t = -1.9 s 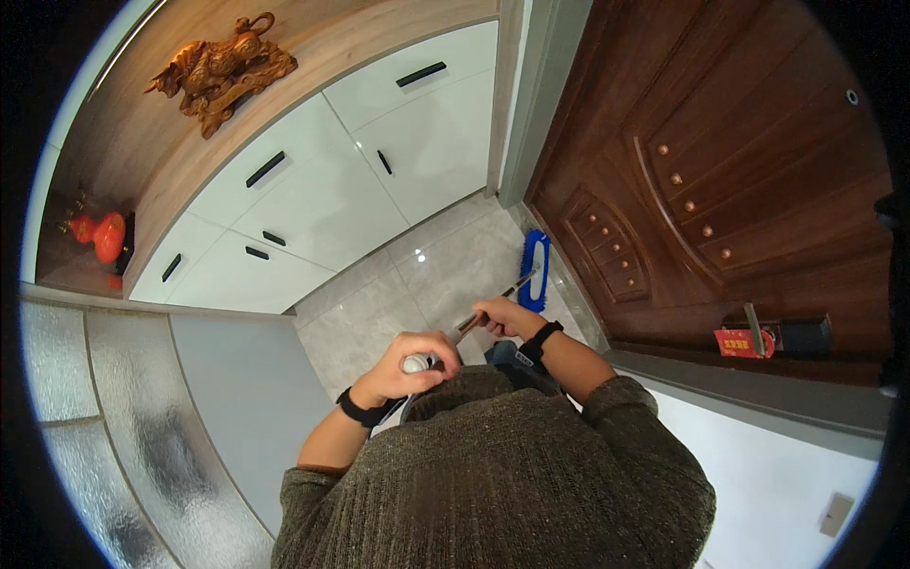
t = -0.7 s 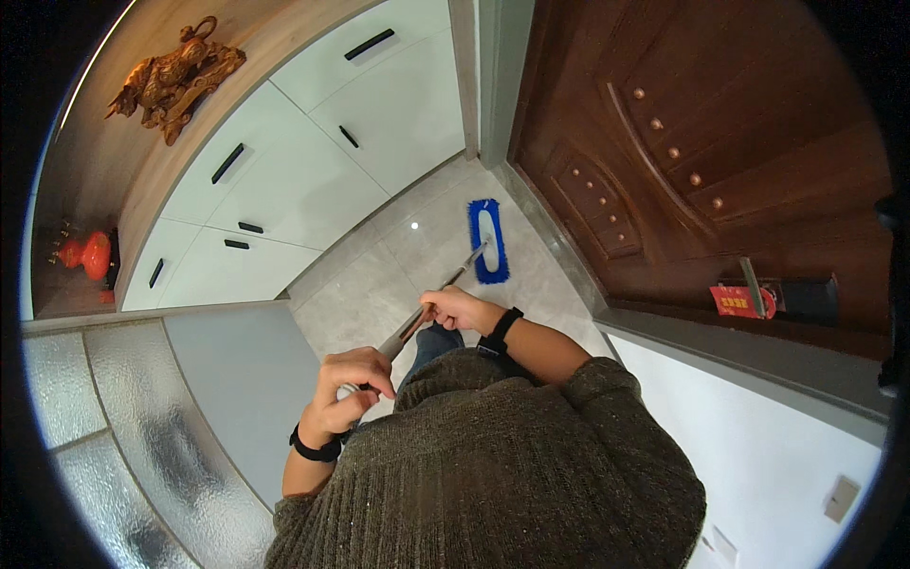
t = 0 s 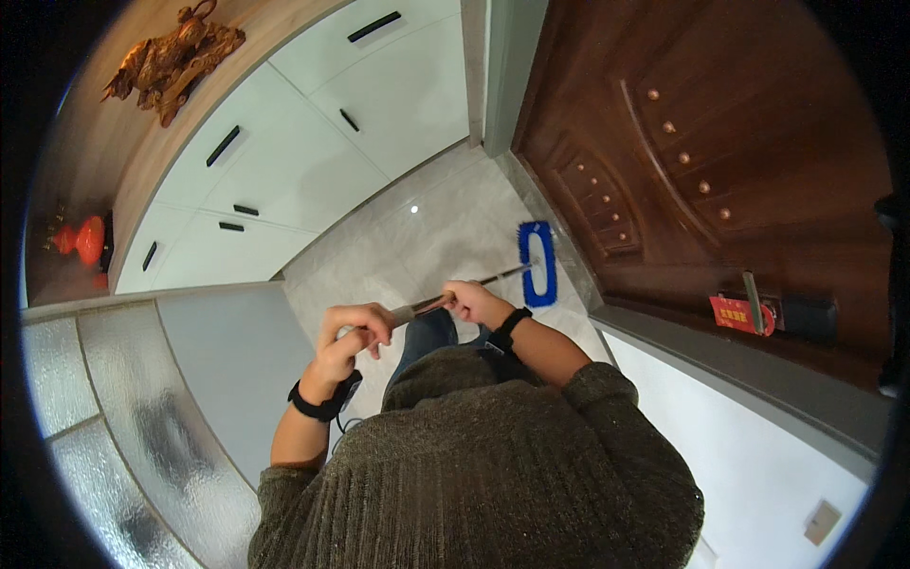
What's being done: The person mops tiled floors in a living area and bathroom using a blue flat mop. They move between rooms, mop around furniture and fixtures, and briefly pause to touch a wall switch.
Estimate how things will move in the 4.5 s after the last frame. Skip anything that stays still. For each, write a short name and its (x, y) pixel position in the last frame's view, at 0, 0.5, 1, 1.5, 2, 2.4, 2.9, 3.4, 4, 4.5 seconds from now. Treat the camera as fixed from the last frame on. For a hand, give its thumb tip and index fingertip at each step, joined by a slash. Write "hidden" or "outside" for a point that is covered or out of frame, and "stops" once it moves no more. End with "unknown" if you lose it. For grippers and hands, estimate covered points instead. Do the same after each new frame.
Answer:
blue flat mop with long handle: (535, 265) (488, 198) (382, 281) (389, 256) (358, 238) (327, 336) (335, 359) (333, 400) (369, 441) (381, 497)
left hand: (371, 339)/(387, 345) (407, 387)/(419, 380) (425, 508)/(427, 498) (427, 435)/(429, 426) (403, 410)/(396, 400) (445, 511)/(432, 501) (466, 492)/(453, 486) (477, 508)/(463, 506) (539, 527)/(526, 526) (529, 568)/(514, 568)
right hand: (445, 291)/(447, 301) (439, 284)/(449, 292) (403, 385)/(416, 388) (422, 311)/(433, 315) (414, 318)/(421, 315) (416, 410)/(425, 406) (436, 401)/(442, 395) (428, 424)/(433, 418) (483, 453)/(483, 448) (472, 493)/(475, 488)

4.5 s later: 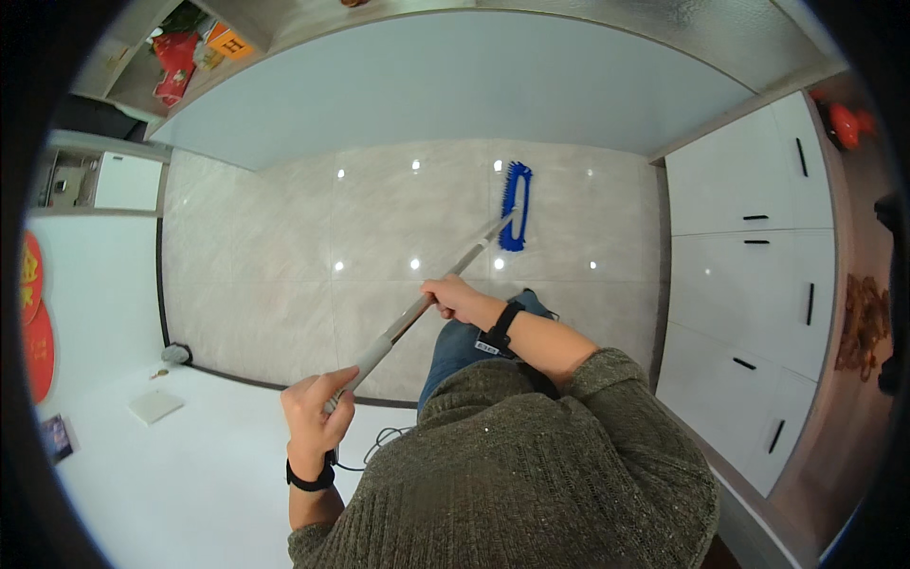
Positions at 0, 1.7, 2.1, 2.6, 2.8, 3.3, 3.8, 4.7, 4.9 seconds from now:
blue flat mop with long handle: (515, 209) (353, 167) (270, 196) (369, 218) (406, 244) (431, 247) (451, 251) (415, 235) (388, 224)
left hand: (350, 391)/(355, 371) (199, 325)/(204, 316) (182, 315)/(183, 306) (219, 285)/(218, 271) (251, 265)/(253, 246) (276, 258)/(296, 238) (288, 276)/(310, 260) (297, 302)/(304, 314) (262, 268)/(266, 278)
right hand: (424, 287)/(433, 298) (283, 273)/(294, 281) (254, 258)/(260, 268) (332, 234)/(333, 247) (368, 233)/(367, 245) (388, 239)/(392, 248) (383, 245)/(390, 256) (413, 241)/(411, 261) (381, 236)/(382, 249)

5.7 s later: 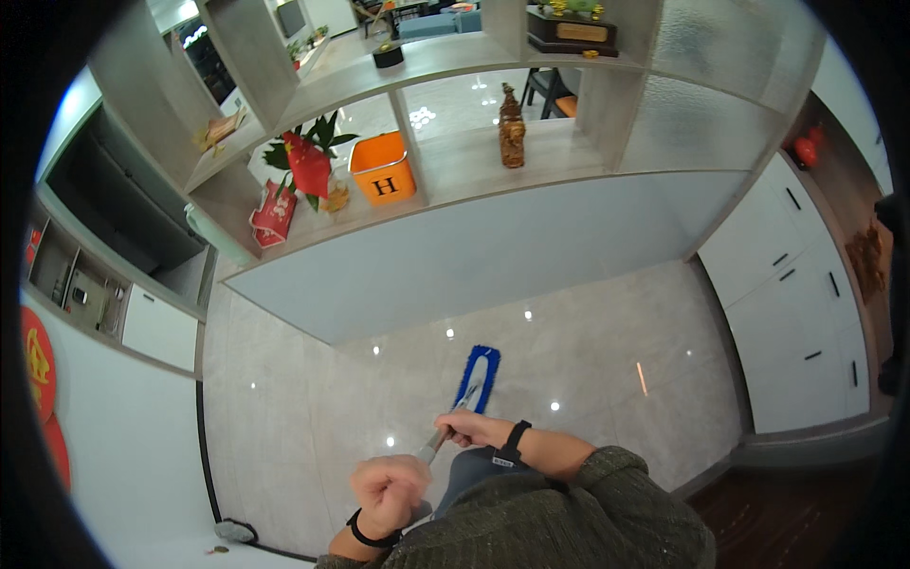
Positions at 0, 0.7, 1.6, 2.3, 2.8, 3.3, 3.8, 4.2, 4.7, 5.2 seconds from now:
blue flat mop with long handle: (476, 381) (656, 377) (648, 450) (686, 445) (679, 444) (631, 454) (525, 481) (605, 507) (636, 501) (532, 503)
left hand: (405, 476)/(418, 485) (608, 447)/(617, 429) (603, 523)/(634, 510) (631, 503)/(636, 496) (620, 524)/(628, 517) (519, 536)/(531, 542) (388, 558)/(407, 568) outside (536, 554)/(545, 553) outside
right hand: (437, 423)/(447, 431) (593, 390)/(587, 402) (570, 449)/(570, 460) (599, 452)/(598, 465) (598, 452)/(600, 460) (553, 463)/(552, 474) (459, 472)/(456, 484) (532, 494)/(527, 507) (566, 494)/(563, 503) (454, 493)/(460, 501)

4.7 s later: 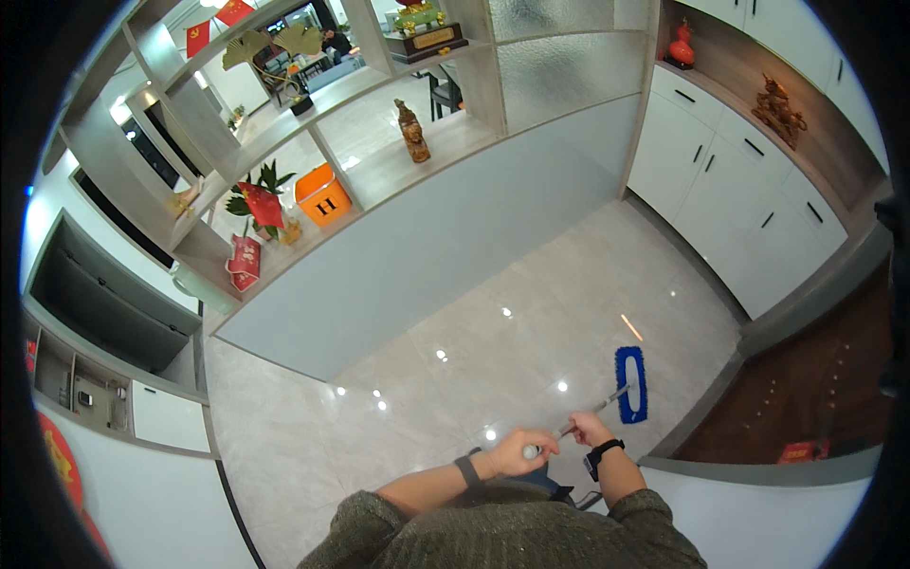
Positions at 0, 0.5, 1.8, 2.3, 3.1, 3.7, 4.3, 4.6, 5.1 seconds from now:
blue flat mop with long handle: (630, 385) (517, 405) (680, 405) (630, 469) (559, 446) (533, 417) (524, 414) (524, 423) (539, 425)
left hand: (545, 457)/(553, 453) (424, 482)/(438, 478) (555, 500)/(569, 493) (503, 427)/(496, 410) (481, 474)/(494, 448) (193, 409)/(190, 355) (394, 442)/(399, 420) (388, 480)/(402, 417) (223, 498)/(255, 481)
right hand: (568, 415)/(568, 425) (455, 437)/(463, 443) (590, 439)/(583, 450) (757, 469)/(780, 456) (684, 466)/(686, 457) (537, 421)/(542, 431) (516, 420)/(519, 428) (512, 428)/(518, 435) (550, 445)/(550, 452)

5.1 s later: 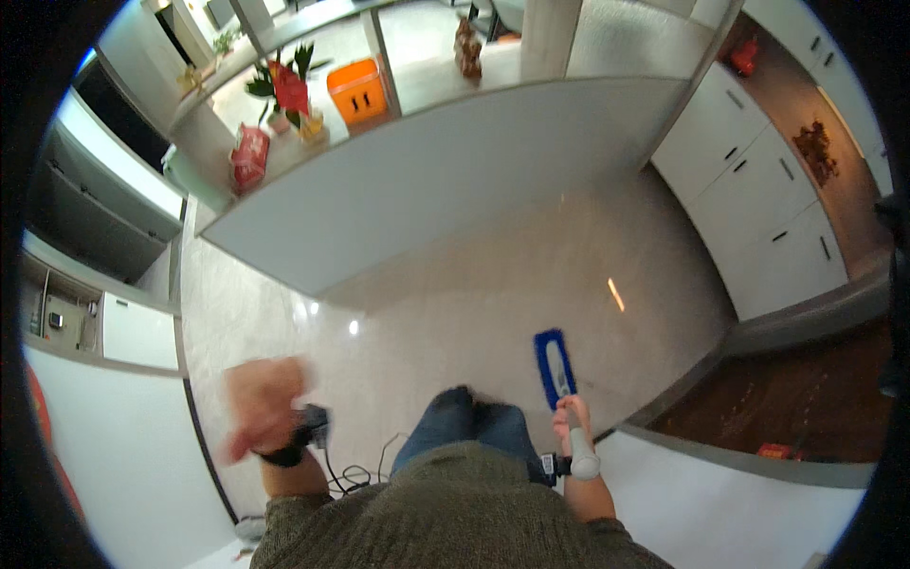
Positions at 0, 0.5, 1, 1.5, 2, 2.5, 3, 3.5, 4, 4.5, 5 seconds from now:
blue flat mop with long handle: (556, 371) (550, 371) (356, 317) (359, 286) (321, 271) (338, 228) (311, 250) (214, 309) (209, 308) (245, 328) (201, 335)
left hand: (234, 468)/(280, 436) (479, 402)/(507, 393) (210, 410)/(235, 418) (234, 390)/(250, 402) (181, 369)/(196, 393) (181, 306)/(205, 322) (194, 327)/(203, 346) (110, 381)/(118, 394) (110, 364)/(110, 358) (162, 360)/(157, 350) (124, 343)/(125, 340)
right hand: (565, 394)/(564, 401) (527, 389)/(530, 398) (325, 375)/(328, 380) (359, 346)/(365, 351) (297, 359)/(301, 361) (320, 306)/(324, 313) (298, 323)/(298, 328) (190, 379)/(191, 383) (196, 341)/(196, 350) (262, 346)/(261, 354) (210, 344)/(208, 349)

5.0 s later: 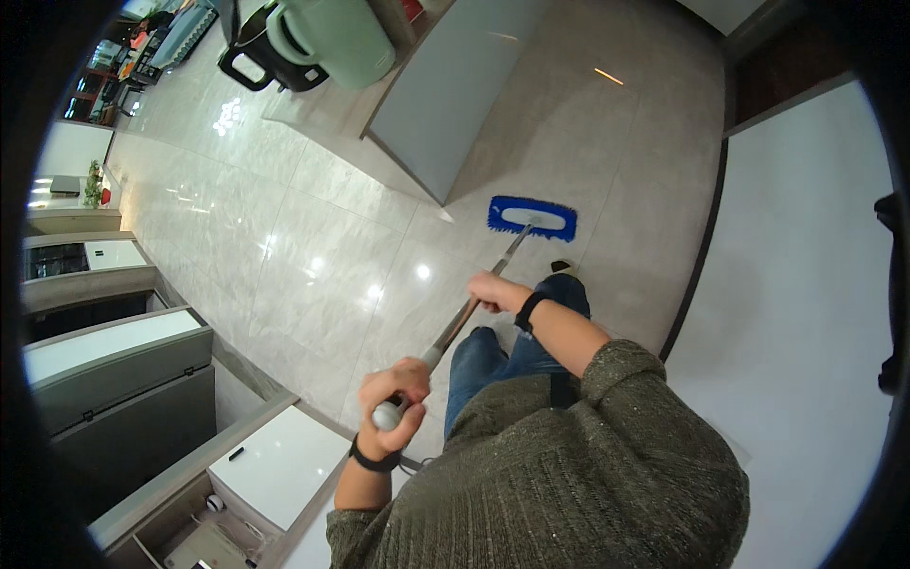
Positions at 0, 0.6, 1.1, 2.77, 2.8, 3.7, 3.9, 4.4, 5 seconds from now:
blue flat mop with long handle: (532, 220) (406, 350) (568, 278) (435, 367) (425, 369) (491, 463) (529, 477) (570, 480) (573, 513)
left hand: (421, 407)/(419, 397) (388, 538)/(370, 508) (530, 496)/(528, 491) (234, 459)/(242, 458) (235, 465)/(241, 464) outside outside outside (473, 562)/outside
right hand: (468, 289)/(473, 297) (386, 377)/(390, 377) (504, 317)/(510, 292) (346, 370)/(346, 380) (341, 371)/(342, 381) (421, 419)/(422, 427) (459, 423)/(461, 435) (523, 437)/(519, 446) (538, 475)/(531, 480)

